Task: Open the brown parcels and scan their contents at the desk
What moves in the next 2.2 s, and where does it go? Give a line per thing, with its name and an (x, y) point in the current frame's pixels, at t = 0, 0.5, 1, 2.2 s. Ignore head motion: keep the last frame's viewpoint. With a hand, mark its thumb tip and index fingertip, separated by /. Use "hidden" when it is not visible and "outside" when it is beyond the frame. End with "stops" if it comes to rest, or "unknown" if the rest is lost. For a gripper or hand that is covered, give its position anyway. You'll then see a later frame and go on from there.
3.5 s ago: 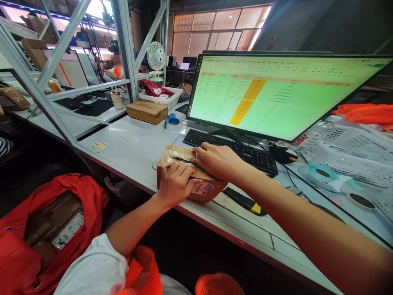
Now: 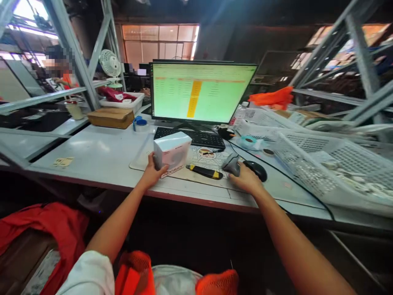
white and pink product box: (172, 153) (173, 164) (177, 166) (160, 151)
grey barcode scanner: (233, 166) (244, 155) hidden hidden
left hand: (167, 164)/(159, 155) (152, 172)/(166, 165) (164, 170)/(175, 168) (156, 161)/(150, 158)

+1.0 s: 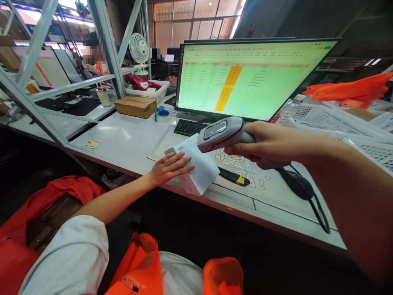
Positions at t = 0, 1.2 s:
white and pink product box: (195, 164) (178, 146)
left hand: (180, 166)/(192, 166) (173, 156)/(167, 151)

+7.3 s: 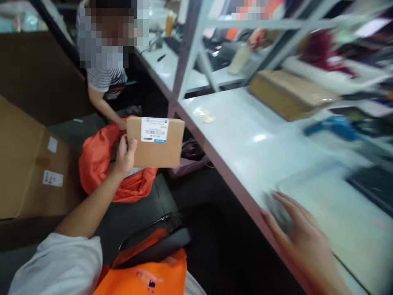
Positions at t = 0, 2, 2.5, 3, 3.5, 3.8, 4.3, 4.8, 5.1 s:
flat brown parcel with white label: (155, 143) outside outside outside outside (338, 223) (333, 220) stops
left hand: (133, 139)/(134, 135) outside/(355, 224) outside/(354, 225) outside/(374, 204) (313, 248)/(346, 272) (327, 193)/(315, 175) (373, 214)/(360, 189) (365, 205)/(359, 191) (366, 206)/(362, 194)

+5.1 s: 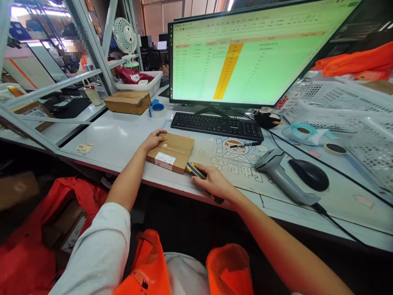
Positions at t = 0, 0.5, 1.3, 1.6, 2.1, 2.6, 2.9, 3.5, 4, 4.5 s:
flat brown parcel with white label: (171, 152) (170, 151) (187, 161) (189, 162) (189, 161) (187, 163) (187, 161) (188, 162) (190, 156) (186, 166)
black and yellow utility knife: (203, 179) (241, 178) (226, 173) (228, 177) (222, 153) (186, 154) (194, 156) (208, 160) (221, 163) (221, 163)
left hand: (167, 138)/(167, 133) (170, 186)/(167, 176) (184, 177)/(176, 164) (188, 179)/(178, 165) (186, 178)/(183, 167) (186, 177)/(183, 167) (187, 178)/(183, 168) (194, 179)/(188, 165) (192, 179)/(188, 166) (186, 197)/(185, 188)
right hand: (194, 174)/(189, 164) (228, 168)/(227, 160) (216, 167)/(211, 160) (217, 174)/(211, 167) (219, 160)/(209, 148) (194, 156)/(187, 158) (241, 163)/(228, 158) (185, 157)/(182, 145) (192, 126)/(196, 130) (192, 133)/(193, 137)

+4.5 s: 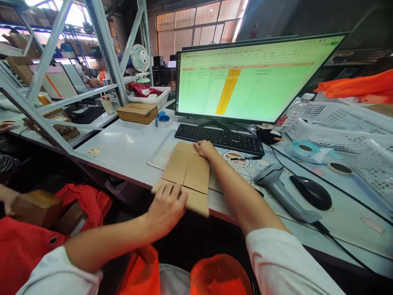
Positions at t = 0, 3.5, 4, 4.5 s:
grey barcode scanner: (281, 192) (281, 192) (276, 181) (234, 182)
flat cream beauty product box: hidden (167, 164) (188, 169) (196, 177)
left hand: (184, 204)/(183, 195) (155, 169)/(152, 164) (172, 178)/(179, 173) (186, 194)/(183, 169)
right hand: (194, 143)/(195, 148) (285, 188)/(292, 178) (269, 188)/(280, 188) (243, 191)/(244, 183)

